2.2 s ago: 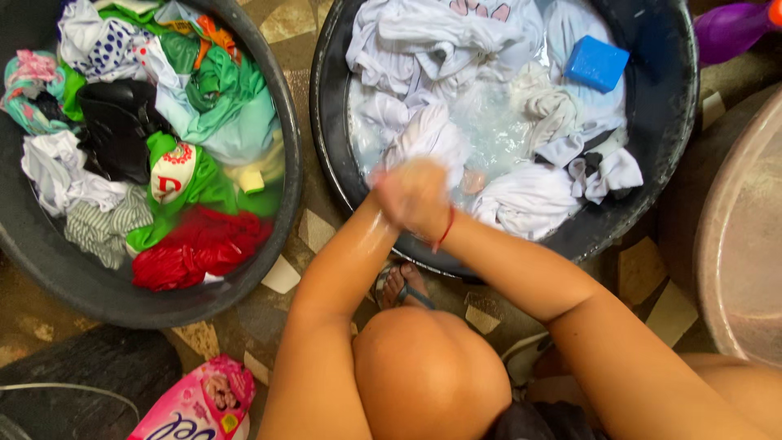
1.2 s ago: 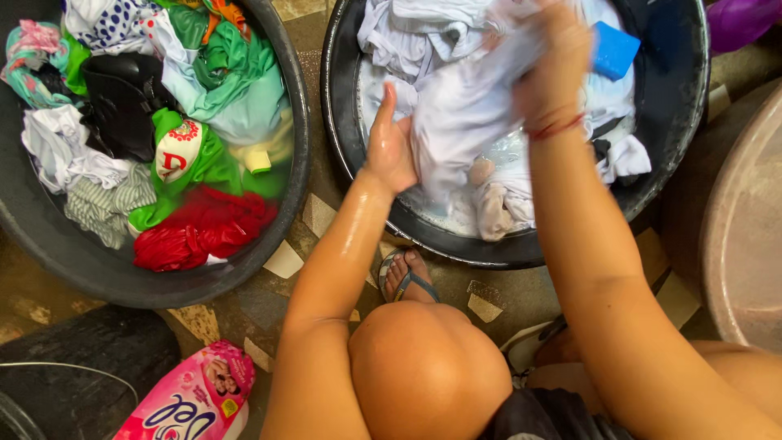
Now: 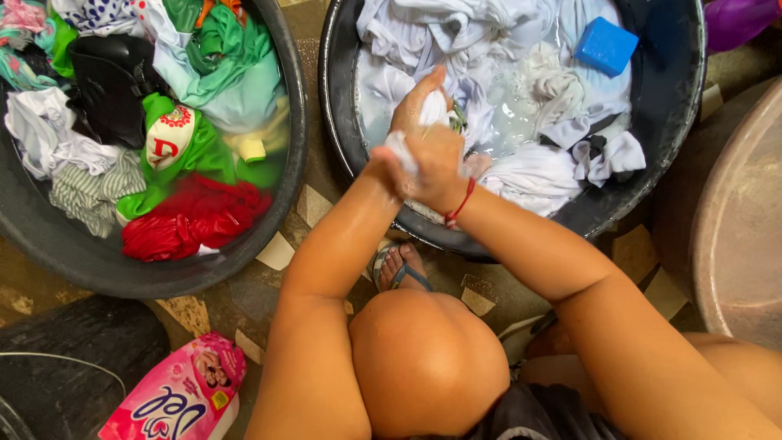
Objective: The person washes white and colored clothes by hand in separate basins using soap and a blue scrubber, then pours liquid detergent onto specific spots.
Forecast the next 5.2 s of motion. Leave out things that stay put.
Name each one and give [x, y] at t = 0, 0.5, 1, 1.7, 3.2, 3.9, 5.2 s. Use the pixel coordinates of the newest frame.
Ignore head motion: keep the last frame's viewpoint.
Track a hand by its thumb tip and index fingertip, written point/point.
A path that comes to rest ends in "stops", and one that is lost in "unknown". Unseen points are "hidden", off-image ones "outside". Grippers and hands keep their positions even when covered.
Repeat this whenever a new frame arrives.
white T-shirt with colorful print: [434, 116] [467, 82] [419, 98] [442, 112] [430, 107] [448, 133] [441, 107]
left hand: [434, 65]/[467, 81] [427, 63]/[462, 85] [470, 121]/[478, 113] [458, 94]/[477, 100] [394, 58]/[423, 69] [454, 98]/[474, 101] [422, 65]/[453, 68]
right hand: [419, 108]/[430, 107] [483, 47]/[478, 44] [429, 46]/[453, 24] [434, 92]/[446, 103] [440, 120]/[459, 73] [443, 87]/[455, 92] [425, 91]/[440, 99]

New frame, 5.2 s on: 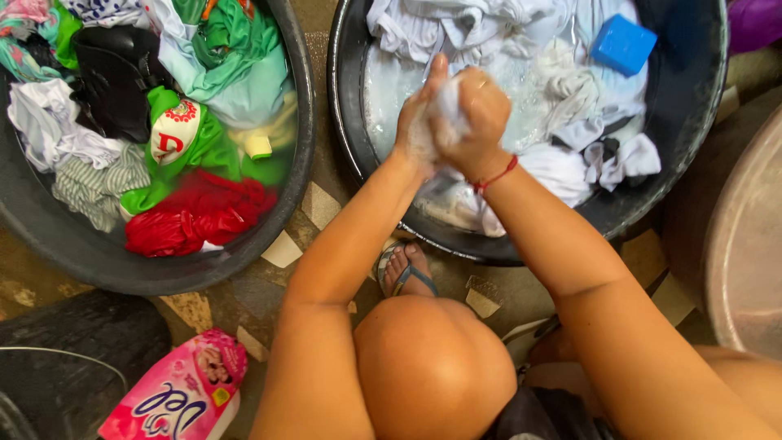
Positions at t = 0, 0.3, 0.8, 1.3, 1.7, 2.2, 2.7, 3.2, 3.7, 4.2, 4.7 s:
white T-shirt with colorful print: [448, 110] [442, 94] [450, 124] [467, 130] [448, 93] [472, 124] [455, 118] [482, 77] [477, 96] [472, 119] [456, 111]
left hand: [430, 67]/[461, 71] [487, 137]/[482, 140] [436, 67]/[471, 71] [453, 86]/[470, 85] [447, 92]/[452, 81] [439, 72]/[473, 75] [460, 88]/[466, 98] [441, 55]/[464, 72] [461, 96]/[473, 59] [469, 96]/[496, 108] [467, 99]/[488, 104]
right hand: [434, 94]/[448, 103] [446, 45]/[472, 36] [441, 113]/[440, 104] [503, 85]/[508, 74] [449, 133]/[481, 83] [429, 145]/[432, 132] [505, 75]/[512, 55] [557, 28]/[565, 2] [474, 77]/[478, 78] [453, 5]/[454, 9] [487, 112]/[495, 73]

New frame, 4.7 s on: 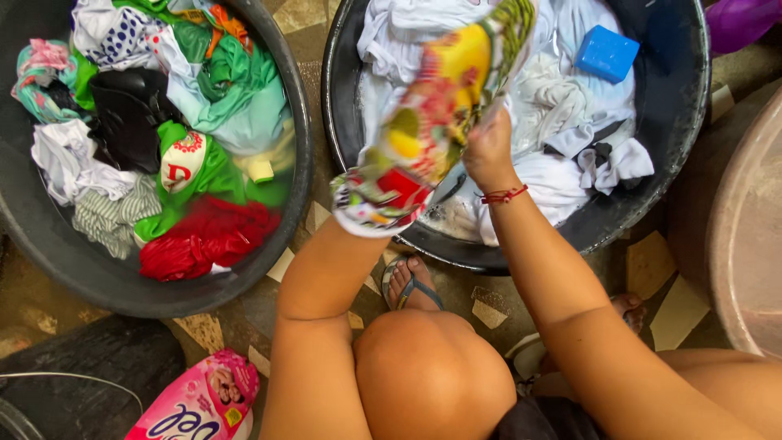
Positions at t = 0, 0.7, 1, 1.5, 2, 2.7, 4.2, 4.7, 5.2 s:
white T-shirt with colorful print: [434, 116] [423, 132] [441, 138] [403, 119] [429, 143] [432, 138] [378, 87] stops
white sock with black tip: hidden hidden hidden hidden hidden hidden [499, 90] [540, 115] hidden
small pink cloth with red print: hidden hidden hidden hidden hidden hidden hidden [458, 144] [456, 124]
left hand: [445, 103]/[467, 106] [453, 104]/[470, 97] [429, 129]/[442, 111] [374, 95]/[398, 82] [433, 133]/[448, 148] [437, 158]/[425, 122] [462, 160]/[476, 139] [450, 117]/[459, 115] [445, 90]/[459, 92]
right hand: [460, 114]/[466, 76] [422, 137]/[429, 142] [545, 55]/[555, 72] [445, 119]/[456, 107] [436, 98]/[451, 99] [449, 154]/[458, 112] [495, 71]/[497, 63] [546, 81]/[544, 80] [497, 88]/[451, 116]

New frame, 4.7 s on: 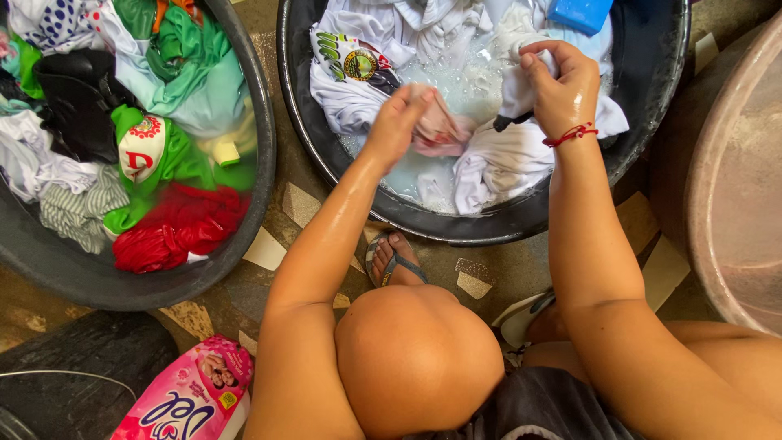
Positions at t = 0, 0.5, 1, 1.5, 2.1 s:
small pink cloth with red print: [437, 126] [431, 106] [419, 102] [328, 104] [386, 179]
left hand: [428, 98]/[437, 95] [413, 70]/[429, 72] [415, 80]/[423, 70] [277, 65]/[286, 51] [403, 111]/[419, 108]
right hand: [523, 55]/[522, 53] [472, 65]/[428, 97] [422, 75]/[421, 57] [351, 82]/[352, 72] [374, 184]/[365, 172]

